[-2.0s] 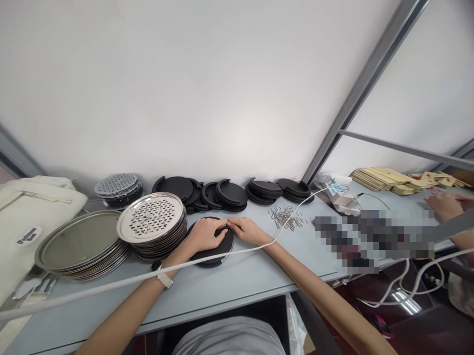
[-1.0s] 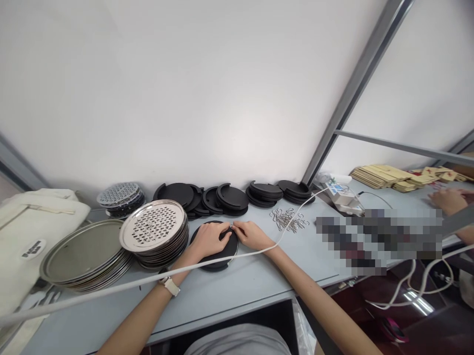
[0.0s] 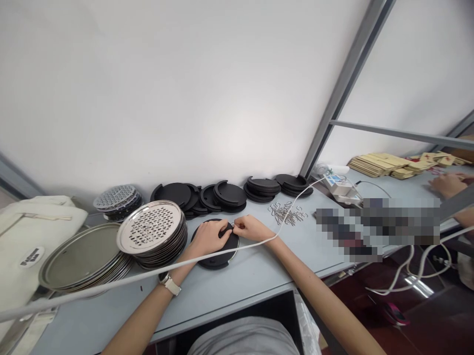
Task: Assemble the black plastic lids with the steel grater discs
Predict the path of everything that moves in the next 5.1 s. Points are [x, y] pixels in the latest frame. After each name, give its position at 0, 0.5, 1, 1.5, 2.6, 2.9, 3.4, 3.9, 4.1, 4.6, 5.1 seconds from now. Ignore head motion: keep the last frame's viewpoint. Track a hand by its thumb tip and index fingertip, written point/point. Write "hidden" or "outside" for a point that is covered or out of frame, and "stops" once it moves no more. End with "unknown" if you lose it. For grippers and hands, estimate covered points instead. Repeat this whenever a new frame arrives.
right hand: [237, 229]/[242, 234] [238, 220]/[243, 228] [236, 217]/[238, 226] [236, 226]/[237, 230] [232, 227]/[241, 234] [232, 227]/[241, 234] [234, 228]/[242, 233] [237, 232]/[245, 233] [238, 233]/[246, 235] [237, 226]/[239, 233] [234, 219]/[240, 226]

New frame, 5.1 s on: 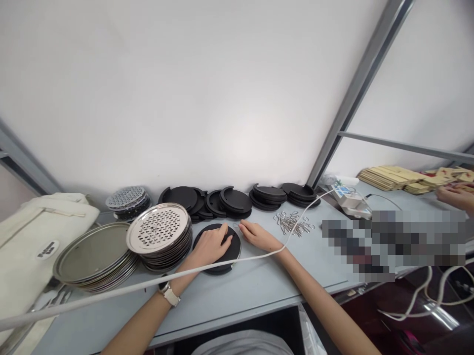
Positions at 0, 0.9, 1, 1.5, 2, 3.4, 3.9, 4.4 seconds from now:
black plastic lid with steel disc: [217, 249] [222, 260] [222, 259] [223, 260] [223, 259] hidden hidden [223, 260]
small metal wire hook: [239, 225] [243, 236] [243, 237] [241, 237] [242, 238] stops
left hand: [230, 237]/[227, 235] [215, 285]/[225, 261] [215, 284]/[221, 255] stops
right hand: [240, 226]/[245, 234] [250, 237]/[247, 239] [248, 239]/[245, 238] [245, 242]/[238, 236] [247, 245]/[238, 235] [247, 245]/[237, 236] [248, 246]/[236, 237] [248, 249]/[238, 241]

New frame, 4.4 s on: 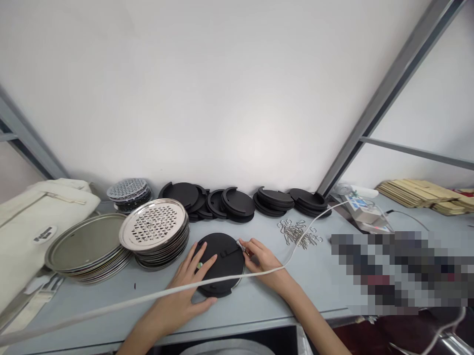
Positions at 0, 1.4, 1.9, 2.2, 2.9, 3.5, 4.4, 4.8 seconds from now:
right hand: [246, 255]/[237, 245] [246, 254]/[243, 255] [250, 244]/[251, 249] [248, 245]/[247, 247] [242, 239]/[239, 243] [239, 243]/[245, 252] [240, 244]/[243, 254] [241, 251]/[242, 257]

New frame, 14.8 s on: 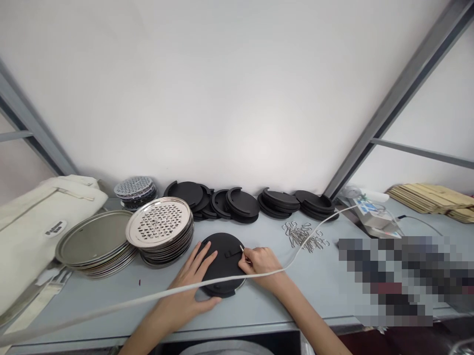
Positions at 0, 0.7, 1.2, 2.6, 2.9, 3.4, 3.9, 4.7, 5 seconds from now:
right hand: [245, 255]/[248, 265] [246, 252]/[248, 261] [246, 253]/[249, 261] [245, 247]/[245, 251] stops

